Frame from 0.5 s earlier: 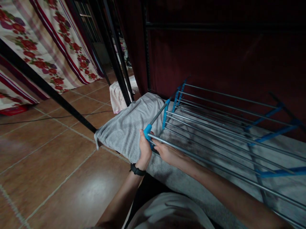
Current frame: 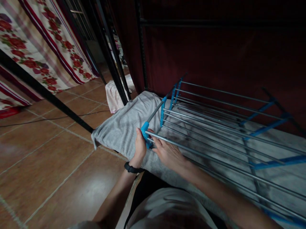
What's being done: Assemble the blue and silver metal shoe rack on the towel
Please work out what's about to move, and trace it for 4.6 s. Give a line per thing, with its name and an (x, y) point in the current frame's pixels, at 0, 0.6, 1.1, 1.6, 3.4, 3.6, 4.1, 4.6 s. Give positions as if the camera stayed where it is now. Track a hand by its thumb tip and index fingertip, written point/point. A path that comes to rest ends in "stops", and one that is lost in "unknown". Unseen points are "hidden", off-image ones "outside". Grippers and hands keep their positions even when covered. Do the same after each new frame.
left hand: (137, 129)/(150, 133) (144, 134)/(152, 139) (144, 133)/(150, 140) (144, 133)/(149, 140) (142, 129)/(145, 133) (141, 112)/(145, 115) (169, 98)/(169, 101) (169, 99)/(169, 100)
right hand: (155, 151)/(150, 139) (171, 158)/(165, 153) (169, 156)/(166, 152) (168, 156)/(164, 152) (179, 182)/(169, 170) (194, 182)/(179, 179) (186, 119)/(185, 119) (188, 114)/(186, 115)

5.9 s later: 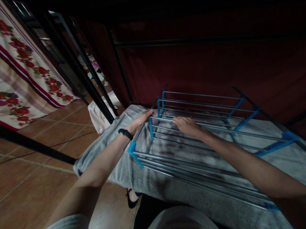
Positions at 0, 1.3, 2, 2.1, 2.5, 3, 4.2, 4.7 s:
blue and silver metal shoe rack: (197, 137) (192, 134) (192, 130) stops
left hand: (154, 110)/(154, 114) (153, 112)/(151, 109) (240, 141)/(241, 135) (246, 142)/(247, 137) (253, 136)/(254, 135) (253, 136)/(253, 137) (257, 135)/(255, 136) (256, 136)/(253, 138)
right hand: (174, 122)/(174, 124) (211, 130)/(204, 122) (284, 128)/(275, 131) (283, 127)/(272, 130) (281, 128)/(268, 130) (278, 129)/(267, 131) stops

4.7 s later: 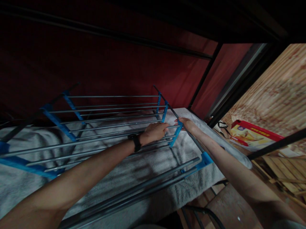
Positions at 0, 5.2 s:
blue and silver metal shoe rack: (122, 140) (125, 151)
left hand: (167, 129)/(167, 131) (21, 187)/(39, 172)
right hand: (178, 118)/(175, 122) (178, 146)/(176, 141)

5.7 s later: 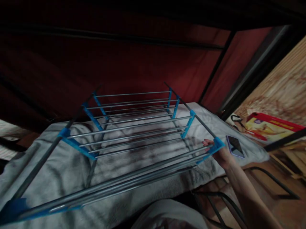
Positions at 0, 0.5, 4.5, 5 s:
right hand: (210, 142)/(206, 141) (218, 143)/(210, 142) (185, 142)/(183, 139) (188, 134)/(186, 136)

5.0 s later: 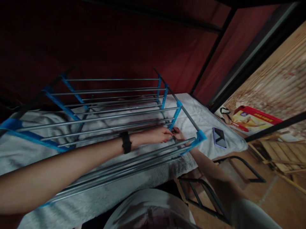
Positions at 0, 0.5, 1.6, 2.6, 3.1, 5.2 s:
left hand: (171, 138)/(173, 142) (195, 146)/(193, 145) (196, 142)/(193, 141) stops
right hand: (174, 126)/(172, 127) (208, 132)/(198, 130) (204, 132)/(192, 129) (205, 133)/(192, 129) (204, 133)/(191, 130) (169, 119)/(171, 117)

